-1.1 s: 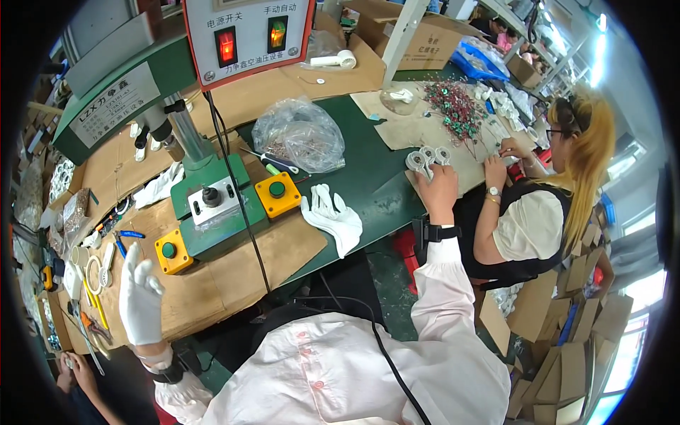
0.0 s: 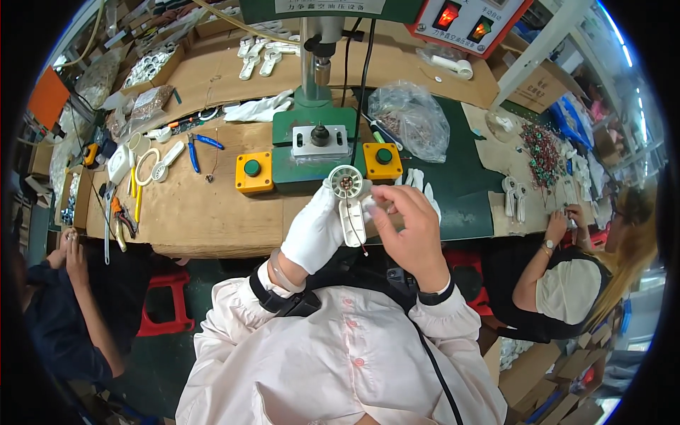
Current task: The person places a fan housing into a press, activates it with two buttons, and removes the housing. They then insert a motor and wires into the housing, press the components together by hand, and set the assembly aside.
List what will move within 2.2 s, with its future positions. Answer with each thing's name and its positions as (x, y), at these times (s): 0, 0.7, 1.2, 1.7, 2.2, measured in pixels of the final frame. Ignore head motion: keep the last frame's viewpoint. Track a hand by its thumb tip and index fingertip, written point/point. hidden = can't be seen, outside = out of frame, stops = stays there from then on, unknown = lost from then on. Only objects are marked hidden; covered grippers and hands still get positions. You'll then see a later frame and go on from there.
white fan housing with motor and wires: (350, 200) (354, 210) (354, 211) (351, 219) (351, 224)
left hand: (327, 185)/(356, 178) (333, 195)/(359, 185) (332, 196)/(358, 185) (333, 202)/(357, 191) (334, 206)/(358, 196)
right hand: (373, 212)/(378, 194) (379, 195)/(376, 183) (373, 198)/(371, 183) (371, 204)/(359, 186) (368, 210)/(358, 200)

